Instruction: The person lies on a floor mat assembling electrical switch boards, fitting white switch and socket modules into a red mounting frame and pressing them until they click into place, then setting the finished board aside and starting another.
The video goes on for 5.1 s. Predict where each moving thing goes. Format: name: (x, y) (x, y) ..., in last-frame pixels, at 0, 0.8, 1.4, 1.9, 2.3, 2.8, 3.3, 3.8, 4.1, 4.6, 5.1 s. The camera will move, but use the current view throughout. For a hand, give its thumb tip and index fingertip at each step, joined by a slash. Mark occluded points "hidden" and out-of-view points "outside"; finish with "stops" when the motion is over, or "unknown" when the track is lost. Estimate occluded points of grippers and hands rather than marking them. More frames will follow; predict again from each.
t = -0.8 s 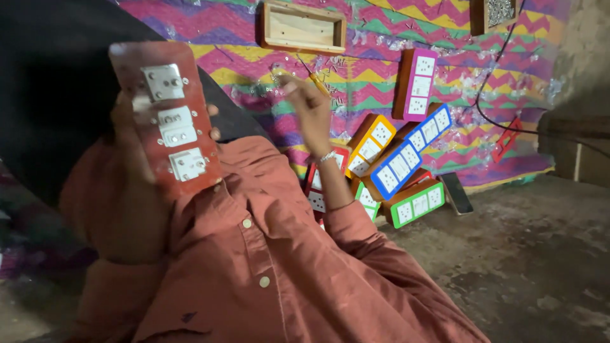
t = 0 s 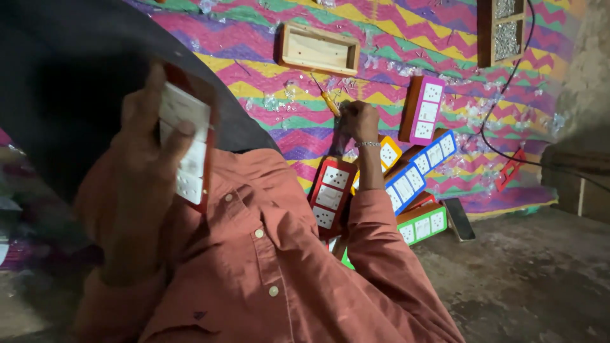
red switch plate with white modules: (187, 141) (219, 145) (219, 146) (217, 143) (217, 143) (222, 142) (217, 142) (205, 133) (194, 128) (206, 122) (236, 131)
left hand: (195, 123)/(152, 69) (245, 150)/(232, 112) (249, 148)/(237, 109) (247, 145)/(236, 109) (248, 146)/(237, 109) (251, 148)/(237, 109) (258, 167)/(253, 139) (234, 154)/(226, 134) (191, 128)/(192, 94) (194, 108)/(207, 80) (235, 110)/(250, 93)
right hand: (341, 104)/(345, 100) (348, 104)/(350, 98) (264, 144)/(260, 133) (258, 151)/(253, 139) (259, 151)/(256, 139) (261, 140)/(275, 113) (302, 111)/(298, 109) (294, 109)/(295, 104) (293, 109)/(295, 106) (300, 93)/(302, 93) (250, 92)/(255, 89)

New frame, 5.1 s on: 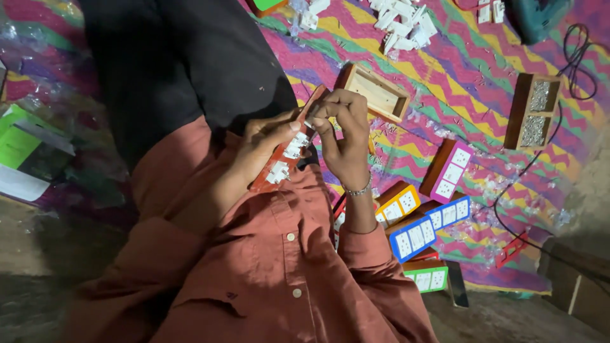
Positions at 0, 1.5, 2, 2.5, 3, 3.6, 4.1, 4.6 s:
red switch plate with white modules: (290, 143) (294, 143) (294, 144) (296, 146) (294, 145) (286, 146) (288, 148) (340, 146)
left hand: (296, 124)/(309, 113) (302, 118)/(311, 120) (304, 120)/(315, 113) (304, 126)/(314, 114) (300, 125)/(311, 117) (293, 125)/(304, 117) (299, 131)/(311, 118) (355, 162)/(393, 138)
right hand: (315, 114)/(321, 112) (317, 117)/(319, 110) (321, 101)/(325, 96) (329, 106)/(332, 91) (323, 111)/(328, 105) (311, 119)/(320, 106) (320, 112)/(327, 105) (401, 165)/(399, 137)

